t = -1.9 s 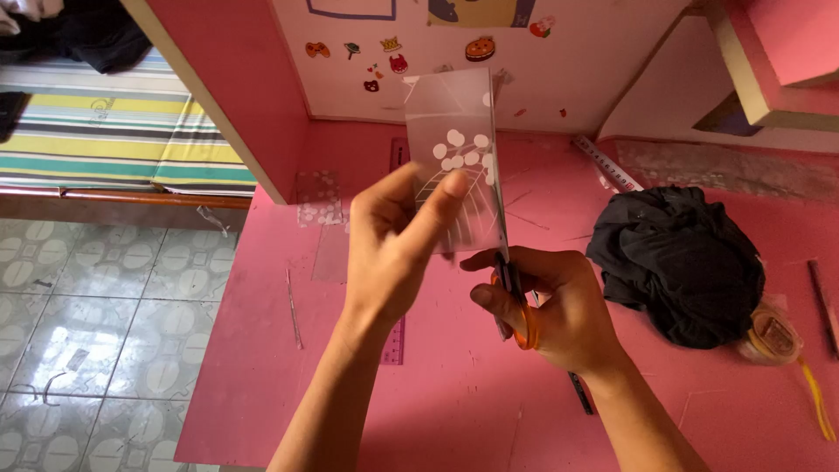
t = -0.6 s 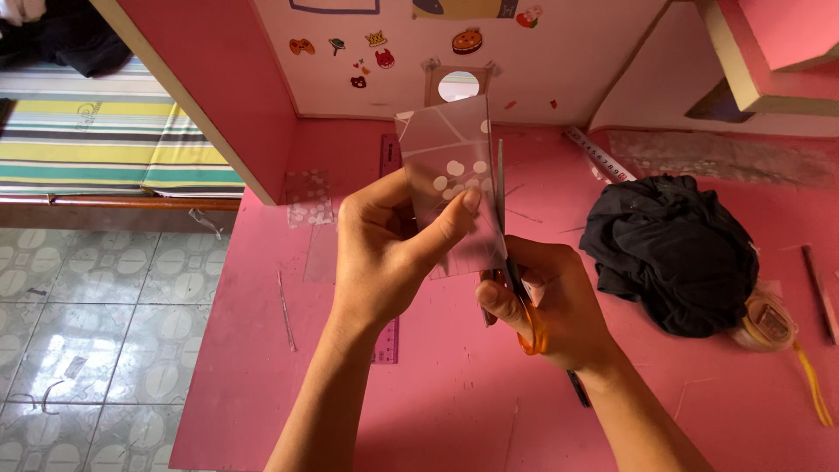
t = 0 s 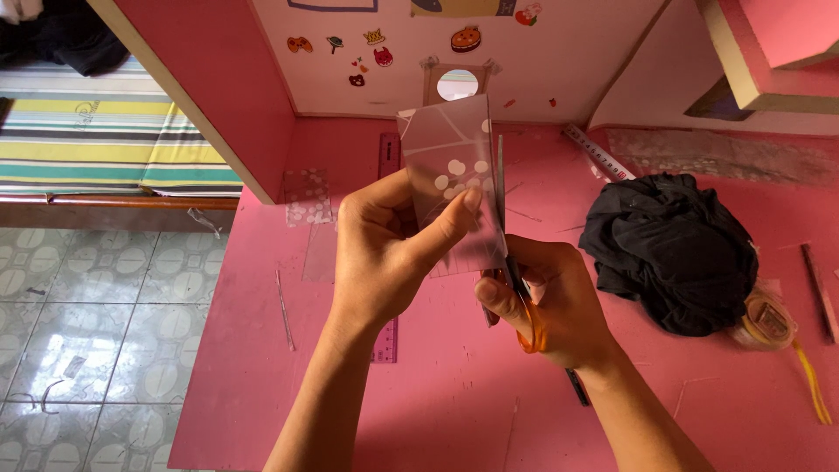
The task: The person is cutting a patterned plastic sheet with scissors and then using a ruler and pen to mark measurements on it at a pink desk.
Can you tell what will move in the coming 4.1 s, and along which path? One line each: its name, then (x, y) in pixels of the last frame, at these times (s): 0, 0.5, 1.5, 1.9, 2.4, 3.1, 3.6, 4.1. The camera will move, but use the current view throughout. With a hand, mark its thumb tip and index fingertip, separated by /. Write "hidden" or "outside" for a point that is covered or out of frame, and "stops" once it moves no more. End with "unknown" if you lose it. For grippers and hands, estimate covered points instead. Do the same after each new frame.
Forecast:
clear plastic rectangle with leaf and dot pattern: (454, 186) (453, 184) (452, 184) (450, 185) (450, 184) (450, 183) (449, 183) (431, 209)
orange-handled scissors: (513, 273) (512, 272) (511, 270) (509, 269) (508, 270) (507, 268) (508, 268) (496, 281)
left hand: (475, 196)/(431, 237) (475, 196)/(438, 235) (474, 195)/(440, 232) (471, 194)/(430, 235) (471, 193)/(440, 232) (472, 195)/(435, 233) (471, 194)/(433, 233) (444, 178)/(435, 217)
right hand: (476, 285)/(496, 301) (473, 283)/(494, 298) (468, 281)/(500, 304) (466, 282)/(501, 301) (464, 282)/(499, 303) (464, 281)/(498, 305) (465, 282)/(499, 305) (455, 299)/(497, 312)

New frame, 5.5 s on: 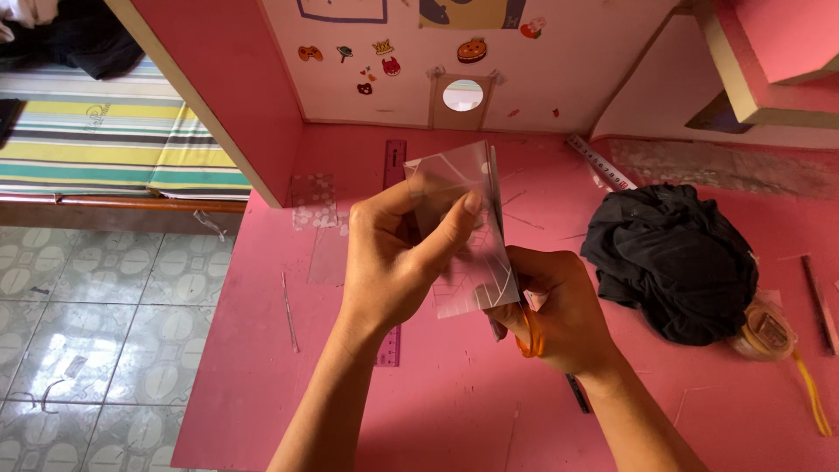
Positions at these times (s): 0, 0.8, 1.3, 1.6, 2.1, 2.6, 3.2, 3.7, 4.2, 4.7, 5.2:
clear plastic rectangle with leaf and dot pattern: (463, 229) (462, 230) (461, 230) (461, 230) (460, 231) (460, 231) (458, 250) (475, 261) stops
right hand: (471, 293)/(495, 310) (469, 299)/(491, 312) (471, 295)/(489, 309) (470, 295)/(488, 310) (472, 295)/(497, 314) (477, 298)/(500, 316) (477, 300)/(494, 319) (485, 291)/(501, 309) (487, 295)/(504, 307) (500, 304)/(513, 309) (487, 298)/(510, 312)

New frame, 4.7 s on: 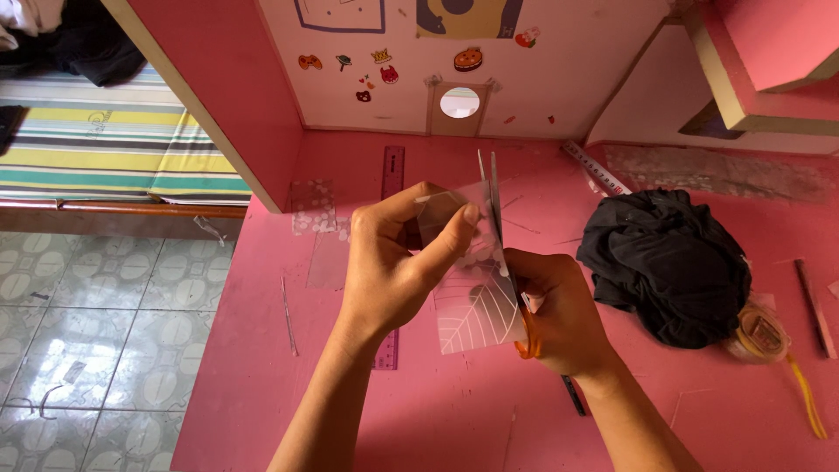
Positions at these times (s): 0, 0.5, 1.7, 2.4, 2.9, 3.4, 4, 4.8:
clear plastic rectangle with leaf and dot pattern: (471, 267) (469, 267) (467, 267) (467, 266) (468, 265) (460, 238) (456, 178) (463, 182)
orange-handled scissors: (511, 279) (510, 279) (507, 278) (506, 277) (507, 275) (527, 241) (537, 218) (523, 235)
left hand: (471, 209)/(461, 242) (471, 209)/(463, 242) (470, 208)/(462, 242) (470, 208)/(459, 241) (470, 207)/(460, 239) (473, 197)/(469, 217) (417, 171)/(420, 155) (445, 186)/(432, 176)
right hand: (495, 307)/(509, 313) (482, 301)/(505, 316) (469, 291)/(501, 313) (469, 291)/(501, 318) (465, 294)/(468, 294) (489, 259)/(493, 248) (516, 255)/(517, 236) (536, 249)/(528, 230)

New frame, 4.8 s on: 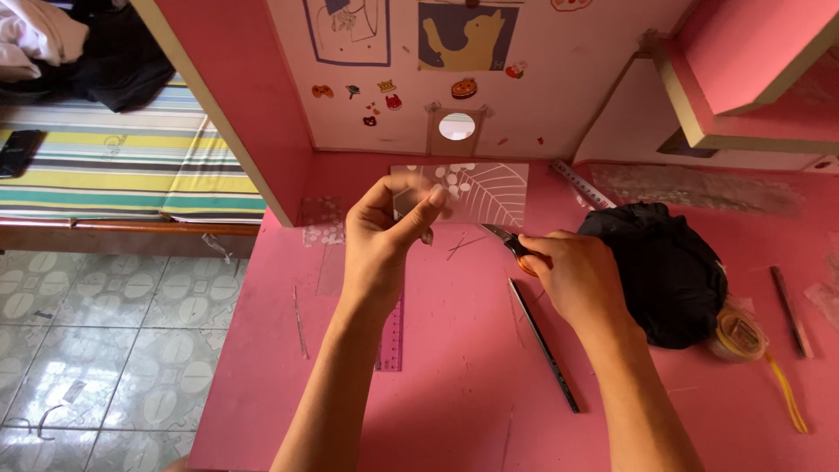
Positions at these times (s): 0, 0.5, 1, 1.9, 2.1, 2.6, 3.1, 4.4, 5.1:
clear plastic rectangle with leaf and dot pattern: (460, 194) (461, 198) (487, 206) (523, 201) (519, 205) (389, 200) (325, 243) stops
long patterned plastic strip: hidden hidden hidden hidden hidden hidden hidden (789, 309) (524, 291)
left hand: (445, 196)/(433, 189) (443, 193)/(433, 194) (467, 199)/(463, 212) (488, 222)/(485, 205) (476, 214)/(440, 184) (365, 224)/(363, 214) (330, 275)/(291, 258) (592, 358)/(584, 329) (489, 267)/(480, 270)
right hand: (529, 258)/(521, 241) (528, 228)/(521, 229) (542, 222)/(539, 224) (553, 218)/(581, 179) (545, 222)/(583, 177) (557, 210)/(558, 197) (737, 296)/(740, 286) outside/(813, 368) (635, 300)/(606, 300)

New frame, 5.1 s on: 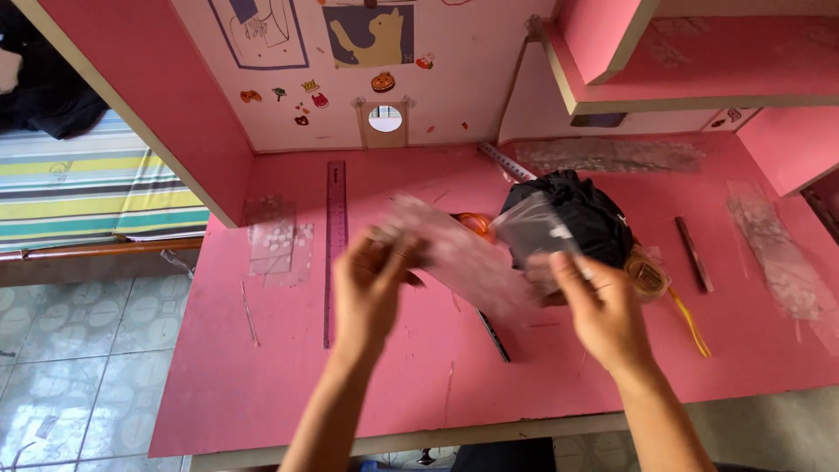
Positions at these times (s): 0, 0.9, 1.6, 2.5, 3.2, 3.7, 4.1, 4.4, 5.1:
black cloth: (572, 220) (572, 220) (379, 334) (410, 323) (417, 337) (449, 305) (408, 322) (408, 334) (416, 434)
long patterned plastic strip: (456, 260) (437, 179) stops
small clear patterned plastic piece: (537, 239) (450, 271) hidden hidden (386, 367) (403, 368) (397, 407) (395, 422) (339, 441)
left hand: (415, 238)/(410, 243) (403, 279)/(406, 271) (370, 350)/(350, 350) (364, 359)/(363, 359) (365, 401)/(383, 398) (392, 451)/(387, 409) (406, 448)/(408, 434) outside/(386, 468) (245, 437)/(251, 438)
right hand: (545, 253)/(527, 258) (503, 257)/(497, 245) (391, 355)/(367, 309) (384, 327)/(377, 291) (431, 340)/(390, 295) (439, 288)/(440, 253) (386, 322)/(372, 292) (387, 342)/(373, 304) (364, 463)/(352, 423)

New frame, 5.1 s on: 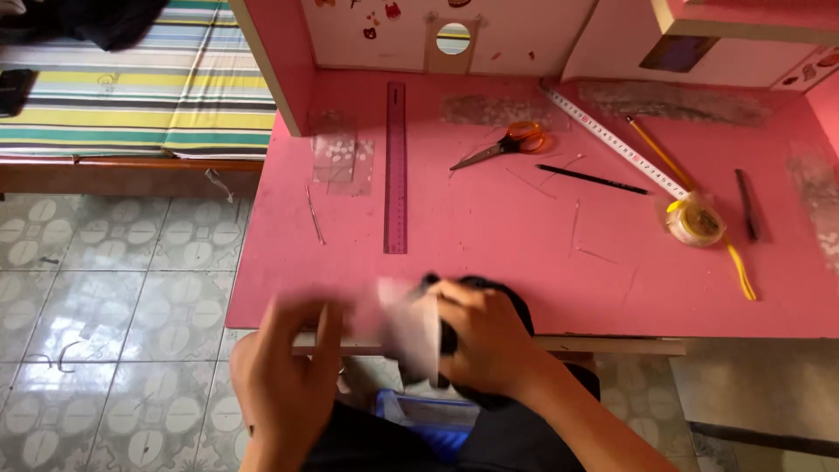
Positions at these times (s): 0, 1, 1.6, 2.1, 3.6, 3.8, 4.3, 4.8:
black cloth: (475, 330) (589, 188) (538, 216) (548, 220) (526, 275) (598, 237) (506, 227) (554, 189)
small clear patterned plastic piece: (408, 325) (448, 258) (450, 270) (457, 236) (460, 229) (469, 213) (456, 255) (439, 271)
left hand: (331, 305)/(336, 307) (423, 282)/(435, 275) (412, 294)/(406, 280) (475, 249)/(471, 237) (444, 207)/(452, 185) (454, 220)/(469, 214) (428, 276)/(447, 271) (374, 295)/(394, 295)
right hand: (424, 351)/(415, 316) (597, 153)/(613, 124) (534, 197)/(549, 176) (548, 214)/(563, 166) (497, 312)/(493, 277) (575, 221)/(604, 195) (467, 218)/(462, 199) (459, 208)/(461, 176)

